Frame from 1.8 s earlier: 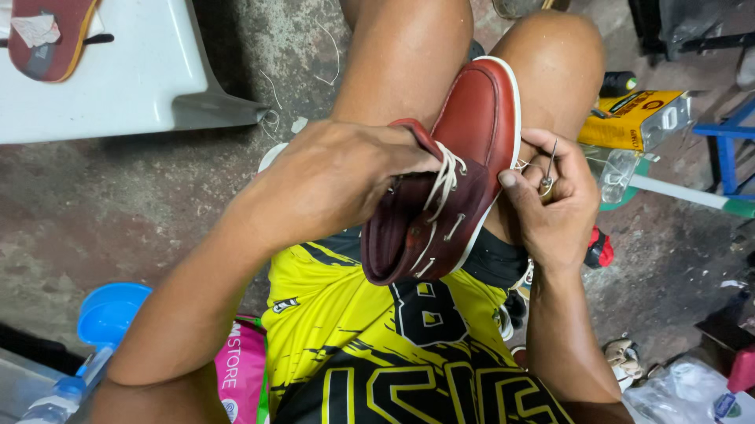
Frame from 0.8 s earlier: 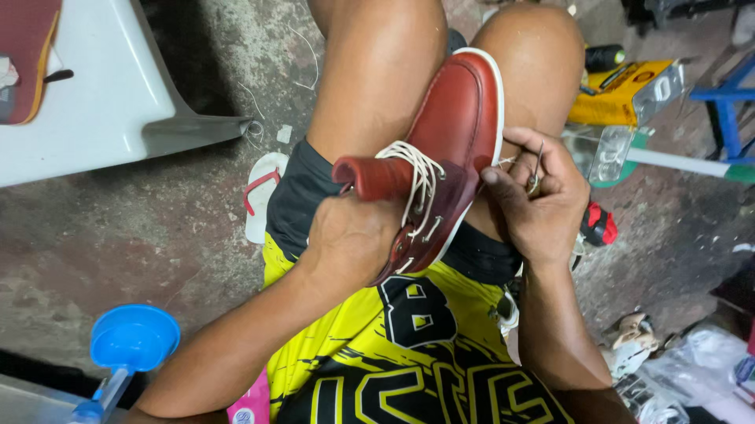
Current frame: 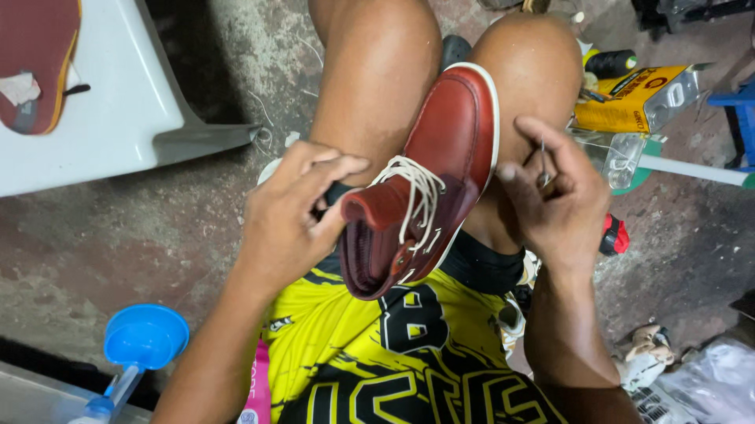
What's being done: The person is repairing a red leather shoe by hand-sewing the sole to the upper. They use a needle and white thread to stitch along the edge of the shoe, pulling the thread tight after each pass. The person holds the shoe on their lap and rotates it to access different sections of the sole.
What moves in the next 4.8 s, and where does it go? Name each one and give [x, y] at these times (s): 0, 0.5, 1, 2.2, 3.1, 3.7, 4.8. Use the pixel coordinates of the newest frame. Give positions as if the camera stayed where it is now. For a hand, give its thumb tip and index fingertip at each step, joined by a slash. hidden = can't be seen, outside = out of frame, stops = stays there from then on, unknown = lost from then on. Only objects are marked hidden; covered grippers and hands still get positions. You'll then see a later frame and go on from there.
red leather shoe with white sole: [425, 183] [439, 199] [453, 202] [417, 191] [426, 185] [446, 207] [419, 183]
brass-handled sewing awl: [545, 177] [544, 143] [570, 162] [523, 192] [507, 196] [515, 208] [522, 187]
white sewing thread: hidden hidden hidden [501, 190] [282, 247] hidden [478, 176]
left hand: [354, 199]/[356, 160] [405, 252]/[399, 167] [360, 204]/[421, 155] [339, 281]/[333, 285] [223, 255]/[216, 261] [412, 234]/[413, 227] [398, 201]/[404, 201]
right hand: [502, 168]/[526, 126] [483, 155]/[504, 105] [506, 167]/[530, 122] [454, 211]/[493, 141] [454, 214]/[501, 140] [474, 218]/[505, 154] [493, 186]/[489, 184]

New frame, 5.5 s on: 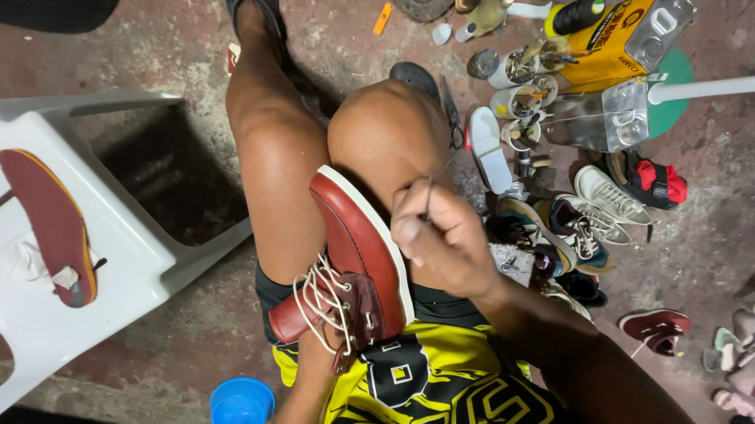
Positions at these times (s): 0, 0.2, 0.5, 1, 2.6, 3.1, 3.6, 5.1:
red leather shoe with white sole: [352, 269] [339, 256] [398, 245] [385, 229] [383, 206] [374, 215] [330, 265] [347, 260]
brass-handled sewing awl: [426, 217] [406, 213] [442, 215] [423, 195] hidden hidden [431, 209] [395, 198]
white sewing thread: hidden hidden hidden hidden hidden [418, 193] [376, 225] [407, 175]
left hand: [347, 321]/[346, 287] [355, 323]/[350, 286] [398, 290]/[397, 275] [396, 259]/[400, 248] [383, 241]/[389, 222] [369, 253]/[373, 234] [350, 276]/[356, 259] [352, 278]/[357, 261]
right hand: [400, 225]/[411, 237] [347, 227]/[394, 228] [395, 213]/[427, 223] [386, 200]/[415, 206] unknown

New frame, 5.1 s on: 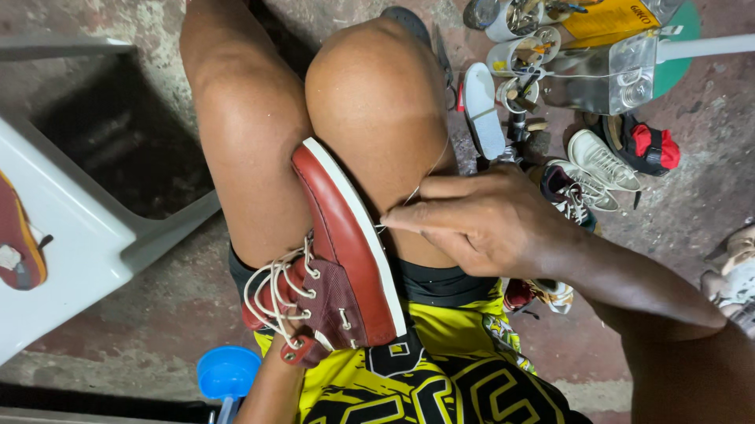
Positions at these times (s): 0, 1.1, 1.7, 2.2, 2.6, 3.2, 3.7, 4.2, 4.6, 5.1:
red leather shoe with white sole: [340, 259] [356, 251] [363, 228] [361, 220] [289, 237] [327, 243] [327, 241] [339, 226] [336, 236] [336, 237]
brass-handled sewing awl: [407, 224] hidden hidden [432, 198] [339, 243] hidden hidden [379, 217] [422, 211] [411, 213]
white sewing thread: [419, 188] [389, 168] [310, 253] [265, 301] [267, 311] [324, 273] [347, 254] [373, 232] [395, 213] hidden
left hand: [346, 279]/[351, 261] [365, 284]/[371, 266] [348, 305]/[354, 287] [230, 329]/[214, 318] [251, 262]/[219, 263] [315, 293]/[310, 278] [292, 287]/[312, 287] [348, 256]/[360, 248] [361, 232]/[370, 226] [355, 238]/[363, 233]
right hand: [428, 225]/[389, 215] [393, 223]/[356, 200] [396, 204]/[392, 200] [413, 191]/[413, 188] [271, 331]/[260, 263] [292, 219]/[298, 215] [297, 217]/[313, 218] [344, 235]/[343, 191] [417, 224]/[402, 204] [429, 216]/[393, 197]

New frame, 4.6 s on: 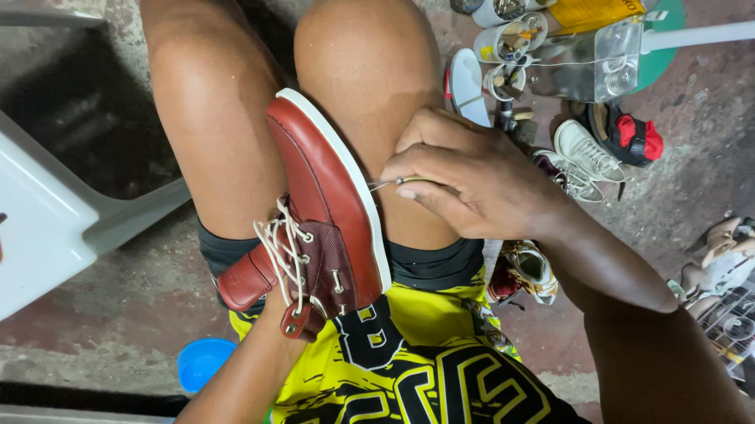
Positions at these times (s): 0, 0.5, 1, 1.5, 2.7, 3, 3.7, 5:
red leather shoe with white sole: [321, 218] [321, 219] [320, 216] [323, 223] [350, 171] [356, 191] [327, 200] [327, 200]
brass-handled sewing awl: [407, 180] [396, 181] hidden hidden [434, 167] [449, 165] [486, 160] hidden
white sewing thread: [380, 185] hidden hidden hidden [399, 166] [420, 167] [420, 175] [417, 163]
left hand: [347, 214]/[356, 208] [341, 220]/[349, 216] [339, 222]/[347, 217] [332, 226]/[338, 222] [354, 222]/[328, 191] [424, 163]/[416, 141] [382, 182]/[387, 134] [437, 201]/[403, 61]
right hand: [403, 197]/[388, 175] [415, 188]/[377, 167] [418, 181]/[371, 163] [388, 189]/[394, 165] [427, 178]/[484, 160] [431, 197]/[463, 168] [443, 188]/[448, 183] [520, 155]/[518, 122]

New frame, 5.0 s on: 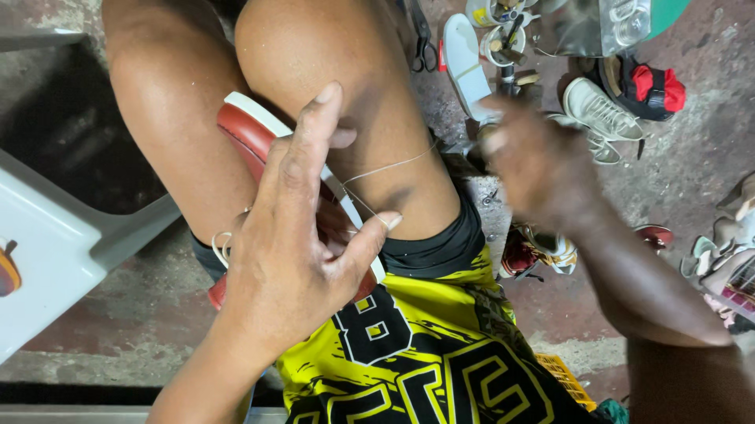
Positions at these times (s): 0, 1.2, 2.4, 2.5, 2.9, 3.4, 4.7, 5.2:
red leather shoe with white sole: [301, 212] [301, 212] [301, 205] [304, 208] [304, 209] [303, 215] [301, 222] [296, 229]
brass-handled sewing awl: hidden [398, 156] [370, 157] [371, 165] [371, 175] [418, 197] [343, 183] [416, 142]
white sewing thread: [383, 168] [389, 152] [374, 145] [375, 154] [365, 165] [354, 161] [384, 97] [353, 153]
left hand: [395, 217]/[320, 84] [226, 337]/[244, 335] [299, 300]/[297, 284] [310, 279]/[311, 269] [290, 271]/[290, 256] [271, 261]/[267, 245] [314, 288]/[300, 252] [316, 269]/[318, 231]
right hand: [504, 140]/[499, 105] [366, 200]/[372, 121] [330, 204]/[329, 138] [331, 211]/[328, 142] [327, 220]/[330, 149] [381, 237]/[359, 126] [286, 188]/[318, 187] [412, 109]/[386, 127]

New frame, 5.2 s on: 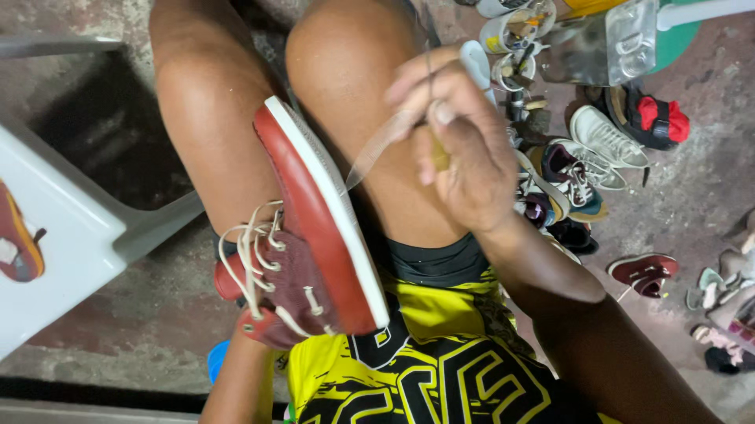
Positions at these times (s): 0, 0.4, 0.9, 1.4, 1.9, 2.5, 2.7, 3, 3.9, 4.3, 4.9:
red leather shoe with white sole: [309, 230] [293, 267] [299, 273] [303, 260] [327, 251] [350, 247] [348, 242] [333, 235] [310, 224] [279, 270] [302, 238]
brass-handled sewing awl: [436, 139] [369, 224] [333, 242] [355, 224] [351, 192] hidden hidden hidden [430, 175] hidden hidden
white sewing thread: [372, 153] [363, 106] [363, 106] [363, 106] [363, 106] [363, 106] [363, 106] [363, 106] [394, 111] [316, 247] [349, 230]
left hand: [326, 270]/[329, 232] [314, 264]/[319, 227] [315, 258]/[323, 224] [297, 263]/[310, 234] [316, 266]/[332, 248] [334, 294]/[350, 283] [339, 286]/[352, 278] [302, 288]/[307, 279] [244, 248]/[195, 254] [264, 237]/[209, 249] [297, 273]/[290, 268]
right hand: [434, 107]/[408, 124] [387, 225]/[354, 205] [366, 244]/[318, 228] [387, 230]/[344, 216] [380, 191]/[341, 181] [365, 177]/[324, 166] [341, 177]/[330, 167] [375, 181]/[361, 175] [401, 176]/[398, 174] [270, 264]/[250, 215] [264, 202]/[268, 198]

